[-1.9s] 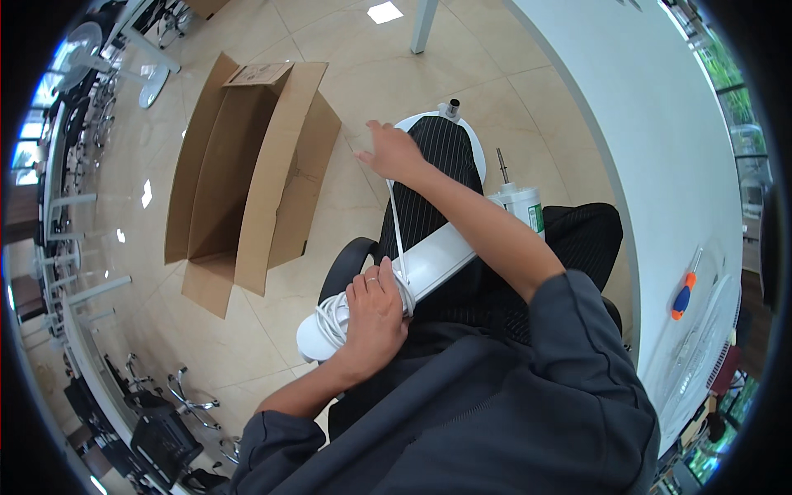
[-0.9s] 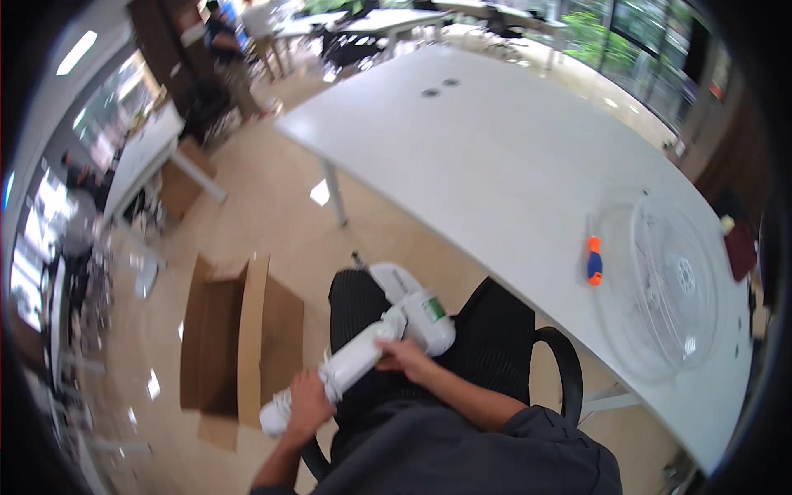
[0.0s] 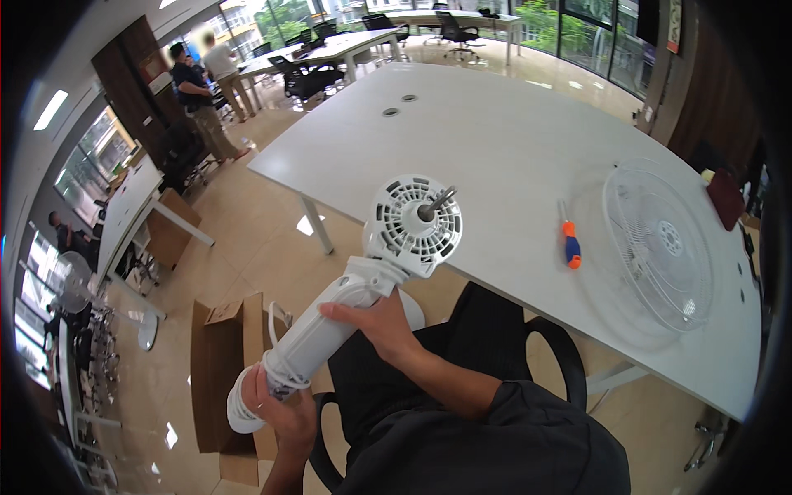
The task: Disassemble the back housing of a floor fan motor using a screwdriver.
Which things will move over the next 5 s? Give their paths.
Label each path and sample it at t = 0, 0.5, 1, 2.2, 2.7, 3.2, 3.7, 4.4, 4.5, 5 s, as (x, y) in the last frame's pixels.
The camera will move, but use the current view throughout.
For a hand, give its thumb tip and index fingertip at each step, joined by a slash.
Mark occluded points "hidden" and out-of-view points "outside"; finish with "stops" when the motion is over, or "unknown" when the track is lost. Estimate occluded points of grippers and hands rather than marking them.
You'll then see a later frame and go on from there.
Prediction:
white fan motor with column and cord: (332, 319) (371, 366) (367, 369) (357, 376) (367, 364) (362, 370) stops
orange and blue screwdriver: (569, 238) (569, 238) (569, 238) (569, 238) (582, 226) (503, 349) (453, 358) stops
left hand: (294, 381)/(260, 369) (314, 384)/(285, 362) (320, 388)/(309, 363) (426, 411)/(416, 353) (437, 384)/(423, 338) (433, 393)/(419, 349) stops
right hand: (324, 309)/(338, 285) (360, 380)/(360, 365) (388, 361)/(378, 360) (465, 393)/(457, 350) (574, 245)/(593, 247) (525, 344)/(527, 321) (455, 363)/(462, 340) (458, 358)/(460, 336) (458, 360)/(460, 337) (460, 366)/(459, 345)

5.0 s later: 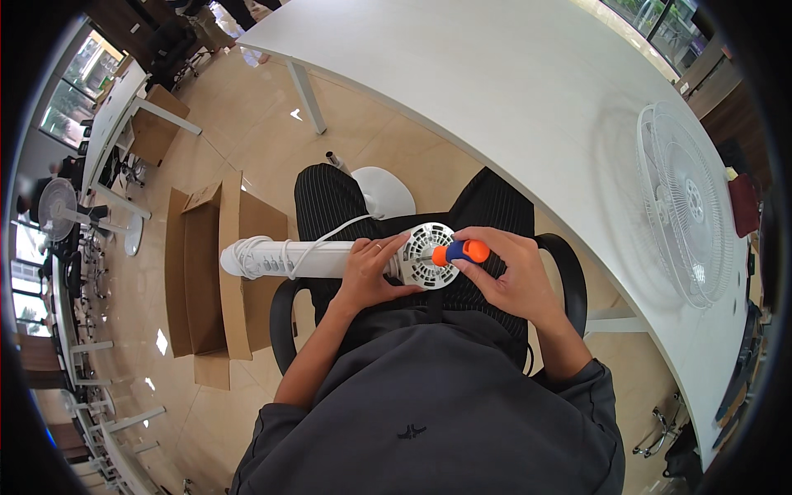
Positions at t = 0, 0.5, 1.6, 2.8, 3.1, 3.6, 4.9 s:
left hand: (417, 289)/(410, 234) (416, 287)/(409, 232) (416, 288)/(409, 233) (419, 288)/(409, 232) (419, 286)/(410, 230) (419, 288)/(409, 232) (433, 258)/(432, 246)
right hand: (460, 264)/(463, 236) (466, 254)/(468, 227) (450, 262)/(453, 237) (447, 255)/(466, 237) (462, 259)/(468, 238) (441, 275)/(437, 254) (451, 247)/(457, 216)

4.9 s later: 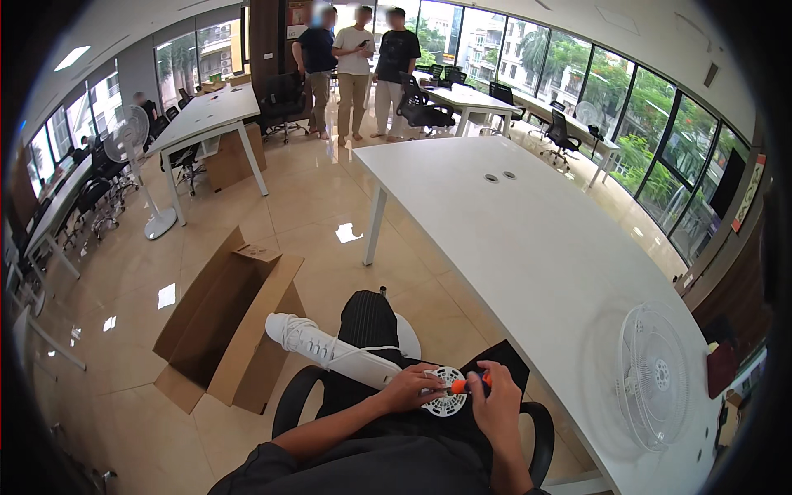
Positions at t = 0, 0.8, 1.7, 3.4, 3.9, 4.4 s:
left hand: (440, 397)/(443, 387) (439, 398)/(443, 387) (424, 400)/(428, 391) (433, 383)/(442, 379) stops
right hand: (469, 385)/(480, 365) (469, 383)/(487, 365) (453, 391)/(463, 369) (467, 375)/(484, 367) (474, 377)/(493, 368) (459, 381)/(474, 367)

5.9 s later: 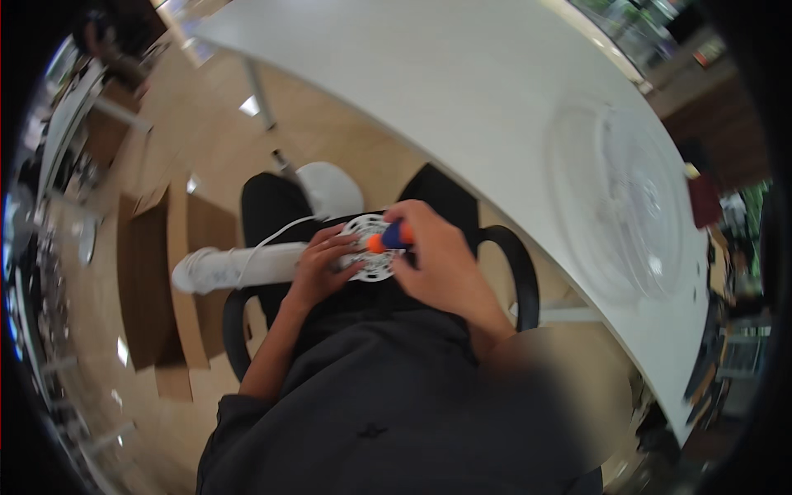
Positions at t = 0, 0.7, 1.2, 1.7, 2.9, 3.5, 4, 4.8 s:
white fan motor with column and cord: (291, 261) (283, 266) (282, 266) (281, 266) (278, 266) (304, 263) (323, 254) (288, 258)
orange and blue screwdriver: (382, 241) (371, 247) (371, 242) (372, 239) (375, 241) (402, 275) (382, 276) (400, 274)
small metal screw: hidden hidden hidden hidden hidden hidden (482, 50) (442, 43)
left hand: (359, 266)/(356, 250) (358, 268)/(353, 254) (358, 268)/(354, 254) (359, 268)/(353, 254) (357, 264)/(353, 249) (354, 155)/(353, 152) (458, 73)/(451, 71) (355, 225)/(351, 207)
right hand: (387, 252)/(394, 220) (372, 254)/(379, 216) (371, 253)/(373, 218) (369, 244)/(371, 205) (385, 243)/(385, 213) (392, 242)/(387, 217) (370, 251)/(369, 227) (386, 250)/(383, 225)

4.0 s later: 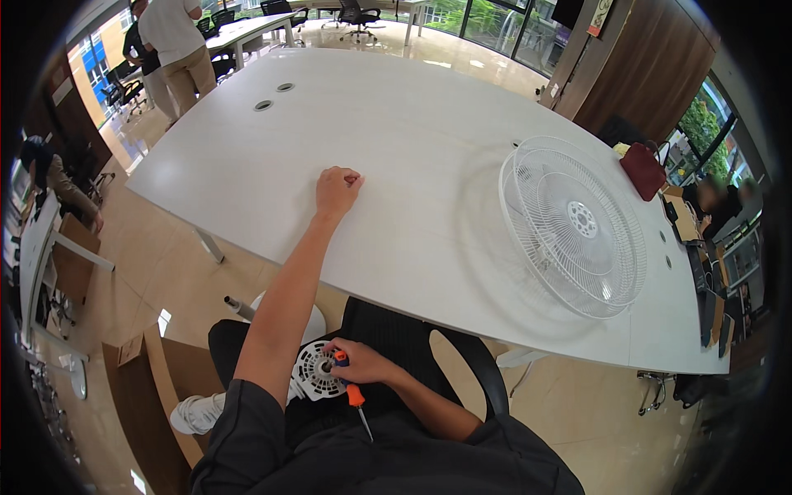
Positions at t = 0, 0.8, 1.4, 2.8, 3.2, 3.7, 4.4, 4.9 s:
white fan motor with column and cord: (295, 384) (266, 393) (275, 388) (263, 400) stops
orange and blue screwdriver: (351, 389) (366, 383) (360, 348) (345, 355) (346, 360) (334, 361) (336, 361) (333, 374)
small metal screw: (360, 178) (344, 198) stops
left hand: (364, 181)/(358, 180) (313, 353)/(306, 338) (326, 357)/(320, 342) (313, 371)/(313, 353) (314, 374)/(313, 356) (315, 370)/(313, 353) (321, 366)/(317, 351) (325, 368)/(317, 351)
right hand: (334, 372)/(328, 350) (347, 367)/(338, 346) (364, 338)/(367, 326) (345, 355)/(351, 335) (342, 359)/(356, 338) (330, 363)/(349, 343) (330, 356)/(346, 342) (334, 377)/(332, 358)

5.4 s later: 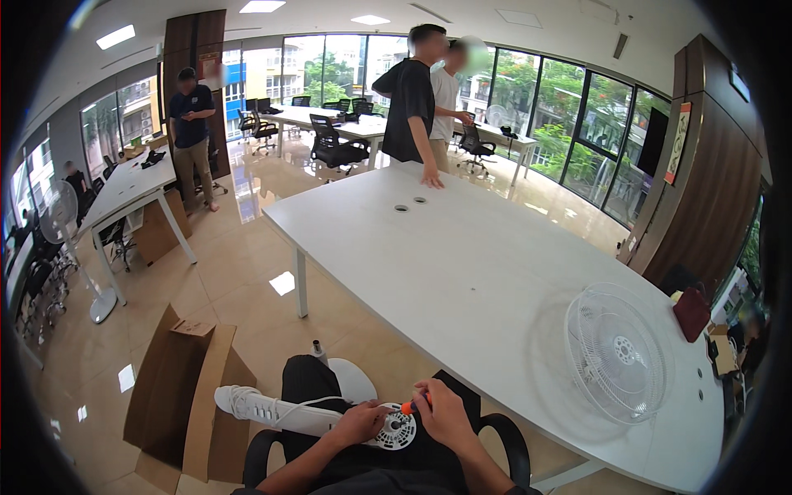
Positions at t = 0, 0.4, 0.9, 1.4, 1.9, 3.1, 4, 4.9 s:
white fan motor with column and cord: (316, 421) (316, 421) (324, 417) (339, 409) (354, 401) stops
orange and blue screwdriver: (411, 406) (413, 406) (421, 408) (440, 416) (452, 414) stops
left hand: (383, 421)/(391, 411) (396, 421)/(392, 412) (401, 422)/(400, 414) (413, 425)/(414, 417) (423, 425)/(425, 418) stops
right hand: (414, 401)/(420, 386) (413, 397)/(425, 383) (416, 405)/(427, 385) (437, 418)/(449, 400) (444, 414)/(460, 399) (442, 410)/(457, 397) stops

